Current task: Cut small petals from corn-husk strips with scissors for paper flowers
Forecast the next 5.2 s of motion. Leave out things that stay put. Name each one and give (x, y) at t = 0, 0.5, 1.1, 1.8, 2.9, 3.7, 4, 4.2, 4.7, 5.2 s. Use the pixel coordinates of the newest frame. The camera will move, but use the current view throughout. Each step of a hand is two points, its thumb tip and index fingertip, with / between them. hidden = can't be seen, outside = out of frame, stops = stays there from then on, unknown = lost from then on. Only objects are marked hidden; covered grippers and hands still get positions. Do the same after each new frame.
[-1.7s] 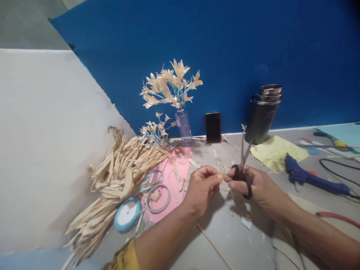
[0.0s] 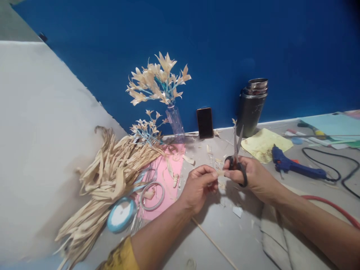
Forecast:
black-handled scissors: (236, 157) (232, 164) (218, 178) (218, 179) (231, 160) (218, 178) (218, 178) (217, 178) (227, 164) (239, 154)
small corn-husk petal piece: (220, 173) (225, 186) (205, 163) (203, 163) (217, 176) (205, 165) (206, 165) (206, 165) (213, 172) (220, 173)
left hand: (219, 175)/(215, 177) (228, 188)/(224, 189) (206, 164)/(200, 167) (207, 165)/(200, 169) (218, 180)/(215, 180) (208, 165)/(203, 168) (207, 165)/(203, 168) (208, 166)/(203, 169) (212, 170)/(207, 172) (217, 178)/(216, 175)
right hand: (224, 173)/(226, 167) (226, 184)/(227, 179) (213, 186)/(224, 201) (213, 190)/(228, 198) (220, 176)/(222, 172) (210, 187)/(226, 197) (211, 187)/(226, 196) (210, 187)/(226, 198) (215, 177)/(224, 181) (225, 168)/(227, 166)

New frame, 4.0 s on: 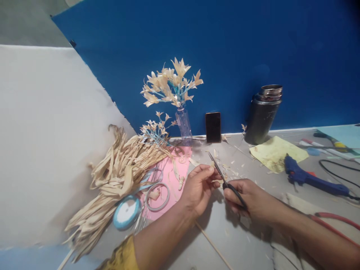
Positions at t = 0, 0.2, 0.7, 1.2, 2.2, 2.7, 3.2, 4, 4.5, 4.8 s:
black-handled scissors: (226, 184) (226, 184) (237, 170) (250, 161) (271, 146) (275, 143) (262, 147) (257, 151) stops
small corn-husk petal piece: (214, 170) (215, 170) (222, 177) (230, 178) (221, 160) (220, 144) hidden hidden hidden hidden
left hand: (216, 169)/(211, 172) (217, 171)/(211, 173) (221, 175)/(216, 176) (227, 184)/(225, 180) (225, 159)/(218, 162) (221, 142)/(218, 141) unknown
right hand: (219, 192)/(234, 204) (218, 193)/(235, 206) (224, 182)/(232, 188) (235, 174)/(236, 172) (251, 154)/(252, 157) (258, 145)/(259, 153) (249, 154)/(251, 158) (246, 158)/(249, 162) stops

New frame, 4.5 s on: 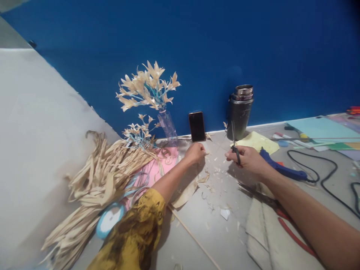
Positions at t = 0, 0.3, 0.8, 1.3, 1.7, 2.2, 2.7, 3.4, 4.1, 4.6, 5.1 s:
black-handled scissors: (235, 148) (234, 148) (233, 147) (238, 145) (232, 152) (218, 166) (217, 169) (212, 180) (213, 181) (213, 181) (215, 173)
wide corn-husk strip: (187, 194) (187, 194) (192, 192) (197, 190) (194, 194) (206, 187) (186, 172) (187, 177) (187, 178) (187, 180) (183, 204)
left hand: (204, 153)/(205, 154) (205, 164)/(208, 167) (218, 171)/(225, 169) (197, 184)/(200, 184) (192, 195)/(190, 196) (208, 192)/(206, 186) (189, 171)/(188, 179) (191, 172)/(191, 182) (192, 174)/(191, 183) (190, 176)/(188, 186) (184, 171)/(188, 172)
right hand: (225, 155)/(228, 158) (224, 155)/(228, 158) (224, 155)/(228, 158) (227, 151)/(231, 155) (224, 158)/(229, 160) (214, 178)/(214, 176) (211, 179)/(215, 179) (208, 193)/(217, 195) (208, 195)/(222, 194) (208, 192)/(227, 189) (212, 181)/(226, 186)

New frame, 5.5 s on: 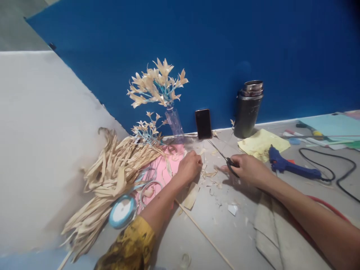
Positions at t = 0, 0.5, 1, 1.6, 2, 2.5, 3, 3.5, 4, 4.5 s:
black-handled scissors: (227, 160) (229, 156) (224, 163) (227, 163) (228, 157) (228, 159) (228, 160) (238, 149) (231, 154) (225, 162)
small corn-husk petal piece: (202, 164) (207, 162) (221, 174) (223, 174) (222, 170) (221, 169) (221, 170) (216, 168) (220, 169) (219, 175)
left hand: (200, 165)/(202, 168) (206, 164)/(206, 166) (220, 176)/(218, 183) (221, 178)/(220, 186) (224, 169)/(222, 179) (221, 170)/(218, 172) (225, 172)/(219, 175) (219, 171)/(213, 173) (220, 168)/(218, 175) (216, 180)/(215, 184)
right hand: (223, 168)/(235, 173) (222, 168)/(222, 163) (225, 171)/(227, 171) (230, 169)/(228, 166) (223, 169)/(223, 165) (225, 173)/(222, 166) (222, 174)/(224, 169) (231, 161)/(232, 158) (222, 168)/(224, 164) (228, 170)/(228, 169)

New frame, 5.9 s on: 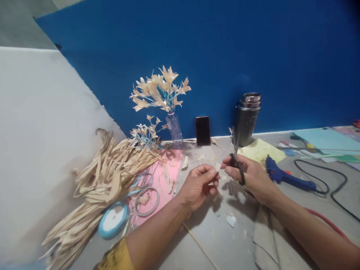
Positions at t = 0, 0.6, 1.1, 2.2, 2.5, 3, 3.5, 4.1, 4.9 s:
black-handled scissors: (236, 157) (214, 178) (215, 178) (215, 179) (222, 173) (223, 188) (224, 189) (224, 187) (220, 176)
small corn-husk petal piece: (220, 171) (204, 163) (204, 163) (201, 163) (204, 166) (202, 168) (201, 170) (198, 165) (204, 163)
left hand: (219, 172)/(214, 176) (208, 167)/(204, 169) (208, 167)/(204, 168) (204, 169)/(201, 169) (206, 168)/(203, 168) (203, 172)/(199, 172) (202, 174)/(203, 173) (201, 169)/(196, 169) (207, 165)/(202, 166)
right hand: (224, 168)/(224, 166) (209, 185)/(217, 202) (209, 187)/(221, 204) (210, 187)/(226, 204) (215, 178)/(223, 196) (220, 200)/(234, 210) (222, 203)/(238, 210) (224, 201)/(242, 209) (211, 181)/(217, 195)

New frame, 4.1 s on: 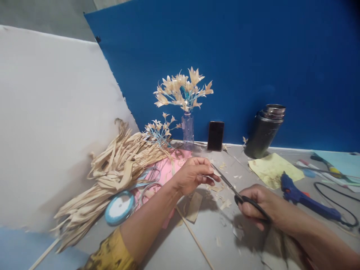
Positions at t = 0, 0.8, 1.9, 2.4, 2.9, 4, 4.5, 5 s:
black-handled scissors: (237, 195) (234, 182) (250, 168) (228, 186) stops
small corn-husk petal piece: (214, 168) (219, 167) (228, 177) (221, 172) stops
left hand: (218, 172)/(211, 172) (222, 169)/(216, 170) (233, 180)/(225, 179) (226, 174)/(220, 175) (226, 174)/(220, 176) (226, 175)/(219, 176) (225, 175)/(219, 177) (221, 175)/(215, 177)
right hand: (236, 209)/(256, 222) (226, 187)/(228, 202) (236, 176)/(237, 185) (220, 192)/(226, 211) (221, 191)/(228, 212) (222, 191)/(230, 214) (221, 192)/(232, 212) (221, 192)/(233, 212)

